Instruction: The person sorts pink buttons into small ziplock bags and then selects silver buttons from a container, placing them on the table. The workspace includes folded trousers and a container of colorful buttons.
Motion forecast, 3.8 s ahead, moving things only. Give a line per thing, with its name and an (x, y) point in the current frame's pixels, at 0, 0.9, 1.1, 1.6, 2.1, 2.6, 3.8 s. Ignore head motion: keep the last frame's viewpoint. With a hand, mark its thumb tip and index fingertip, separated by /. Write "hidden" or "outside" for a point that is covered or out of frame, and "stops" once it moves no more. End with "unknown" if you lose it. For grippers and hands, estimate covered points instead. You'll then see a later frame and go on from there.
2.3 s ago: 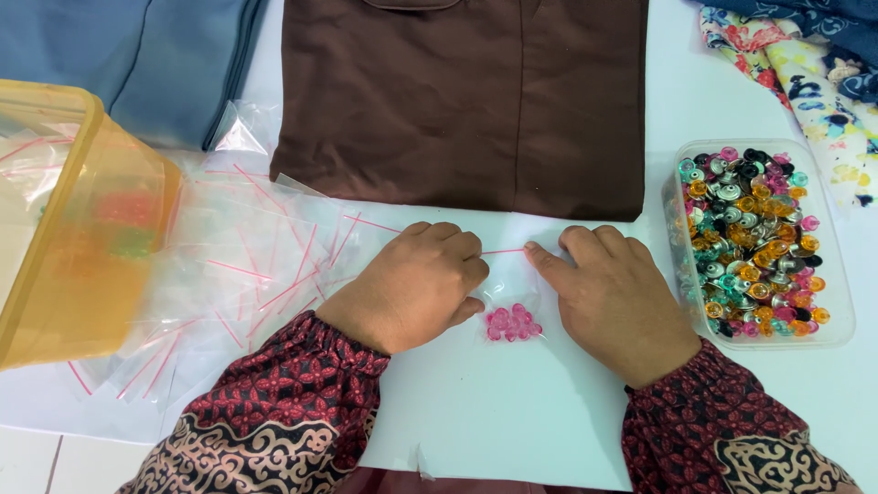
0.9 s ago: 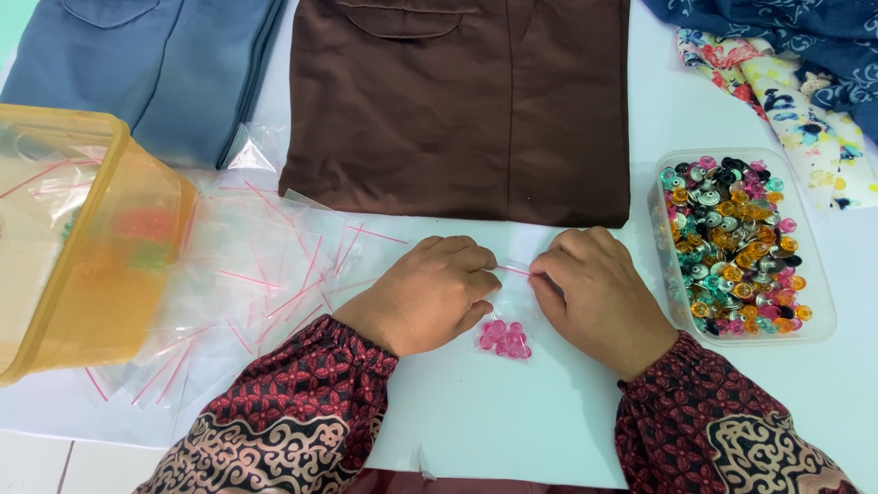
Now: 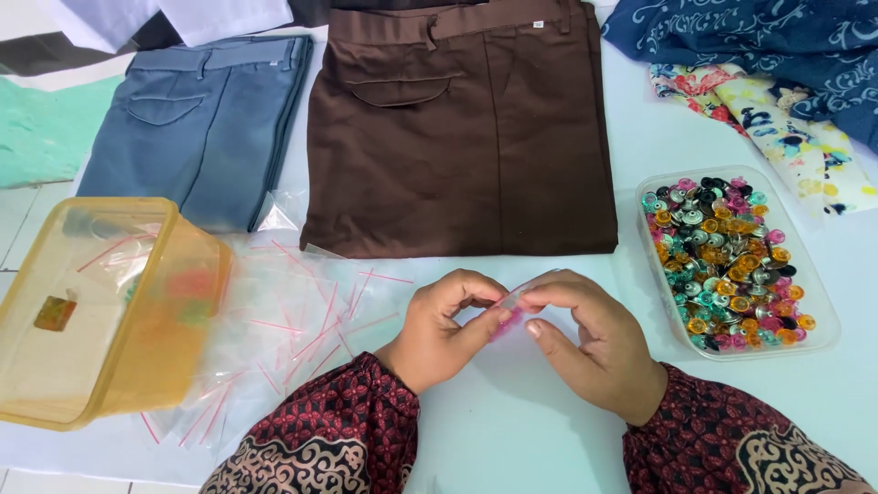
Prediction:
small ziplock bag of pink buttons: (510, 310) (515, 303) (520, 288) (513, 268) (526, 265) (524, 276) (525, 303)
left hand: (507, 312)/(500, 304) (514, 322)/(508, 300) (509, 317)/(506, 305) (507, 308)/(503, 265) (495, 287)/(494, 262) (499, 296)/(497, 270) (479, 279)/(487, 270)
right hand: (533, 325)/(521, 300) (556, 287)/(552, 288) (569, 275)/(558, 270) (518, 301)/(523, 250) (526, 295)/(531, 261) (522, 309)/(523, 266) (532, 304)/(529, 298)

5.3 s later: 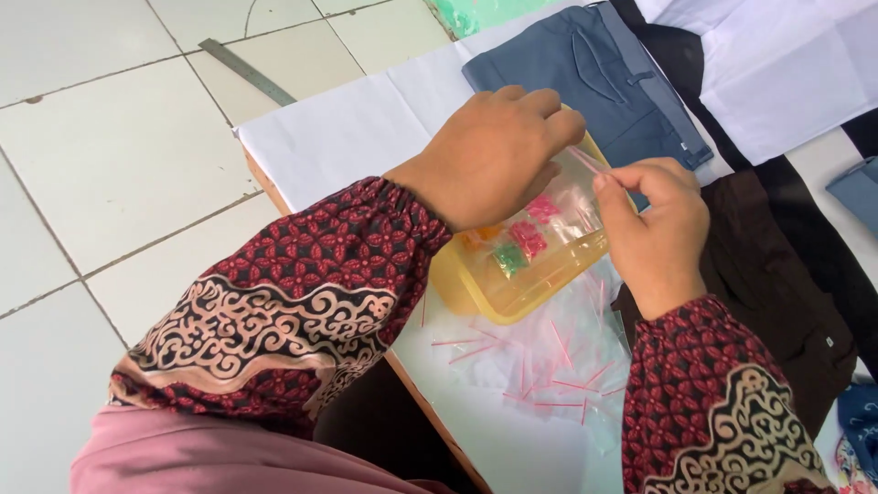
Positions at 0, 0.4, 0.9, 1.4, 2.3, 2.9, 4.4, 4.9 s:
small ziplock bag of pink buttons: (576, 185) (567, 208) (557, 234) (557, 234) hidden hidden hidden hidden
left hand: (550, 167)/(563, 141) (561, 211)/(574, 218) outside outside outside outside outside outside
right hand: (606, 180)/(602, 192) (598, 221)/(601, 215) outside outside outside outside outside outside

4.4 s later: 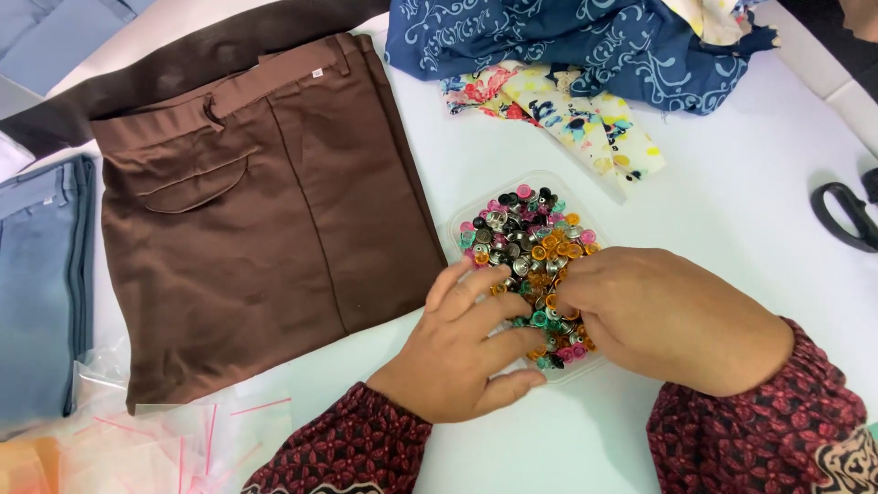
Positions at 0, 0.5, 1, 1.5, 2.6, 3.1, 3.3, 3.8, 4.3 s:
left hand: (544, 372)/(539, 344) (556, 420)/(550, 367) (557, 419)/(557, 361) (555, 392)/(544, 315) (553, 396)/(539, 290) (529, 351)/(528, 306) (512, 312)/(509, 294) (511, 309)/(505, 309) (512, 315)/(502, 319)
right hand: (593, 308)/(593, 331) (580, 331)/(582, 345) (581, 295)/(546, 296) (588, 265)/(561, 256) (570, 278)/(560, 251) (557, 271)/(558, 276) (538, 292)/(540, 298) (530, 307)/(513, 309) (591, 284)/(589, 283)

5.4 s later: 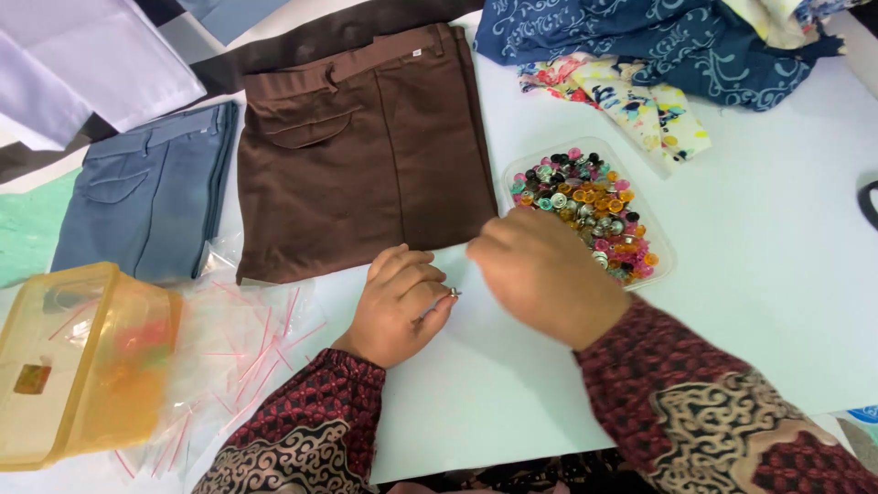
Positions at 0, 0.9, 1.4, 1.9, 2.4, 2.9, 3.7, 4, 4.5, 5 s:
silver button: (454, 292) (410, 296) hidden hidden hidden hidden hidden hidden hidden hidden
silver button: hidden hidden hidden hidden (499, 231) (508, 241) (428, 247) (401, 296) (406, 299) (411, 303)
left hand: (453, 294)/(445, 296) (404, 290)/(387, 313) (471, 272)/(467, 264) (512, 245)/(513, 224) (500, 236)/(500, 221) (510, 245)/(510, 234) (435, 253)/(428, 238) (411, 302)/(401, 292) (422, 323)/(406, 308) (476, 311)/(476, 287)
right hand: (487, 253)/(489, 267) (424, 293)/(430, 305) (561, 189)/(550, 183) (540, 201)/(539, 199) (518, 221)/(515, 208) (557, 203)/(544, 189) (535, 200)/(537, 197) (420, 318)/(428, 319) (421, 308)/(428, 312) (558, 221)/(559, 224)

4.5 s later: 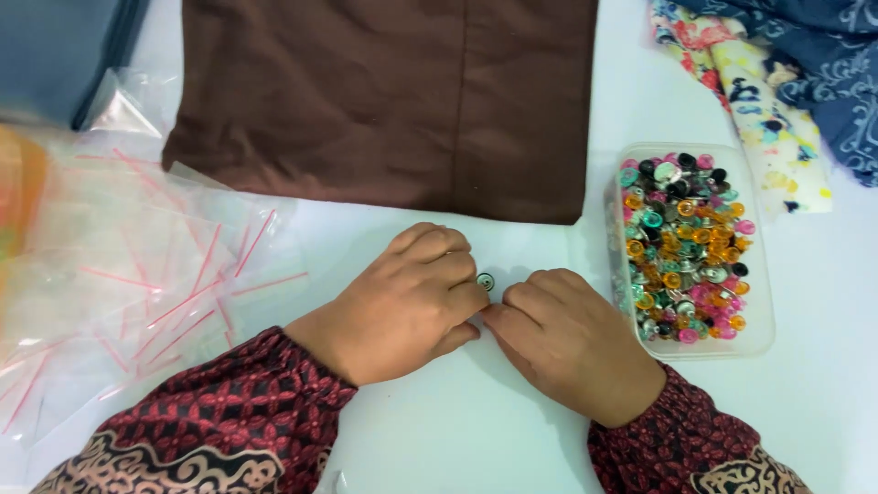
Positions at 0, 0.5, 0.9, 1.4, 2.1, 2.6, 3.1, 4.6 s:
silver button: hidden hidden hidden hidden (662, 252) (571, 276) (492, 296) hidden
left hand: (475, 328)/(466, 308) (595, 363)/(603, 330) (649, 370)/(669, 311) (523, 310)/(538, 293) (593, 349)/(629, 311) (456, 296)/(488, 297) (472, 323)/(488, 310) (643, 288)/(644, 271)
right hand: (492, 316)/(498, 323) (729, 272)/(717, 271) (725, 267)/(734, 293) (720, 264)/(706, 257) (683, 258)/(680, 254) (505, 297)/(513, 314) (503, 323)/(511, 328) (686, 258)/(688, 231)

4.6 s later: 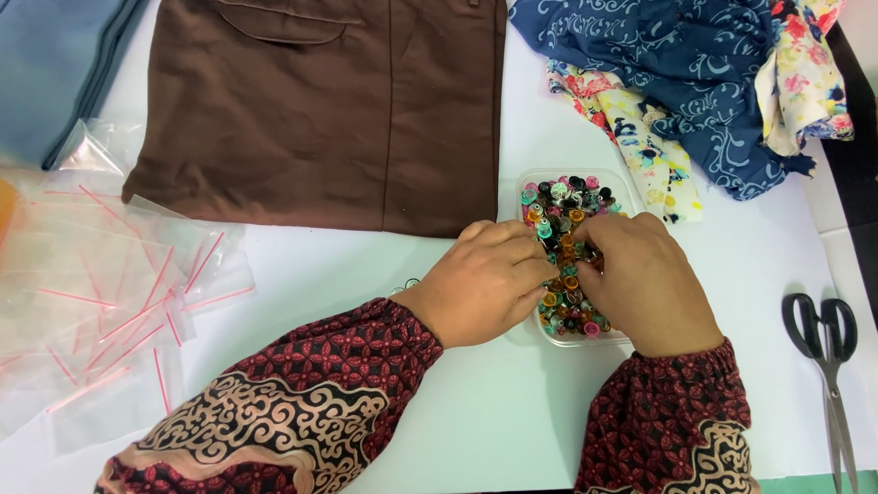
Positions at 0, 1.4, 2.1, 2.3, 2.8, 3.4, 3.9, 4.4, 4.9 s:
silver button: hidden (546, 276) (401, 286) (389, 309) (381, 320) hidden hidden hidden hidden
silver button: hidden hidden (503, 287) (426, 347) (415, 329) hidden hidden hidden hidden
left hand: (544, 289)/(546, 275) (535, 279)/(549, 273) (395, 289)/(400, 287) (379, 310)/(387, 306) (379, 323)/(369, 323) (531, 292)/(534, 295) (537, 291)/(552, 285) stops
right hand: (583, 265)/(583, 242) (586, 261)/(565, 245) (512, 291)/(510, 289) (431, 359)/(428, 357) (423, 340)/(421, 342) (571, 288)/(570, 270) (571, 277)/(569, 270) (579, 291)/(579, 288) (580, 301)/(596, 312)

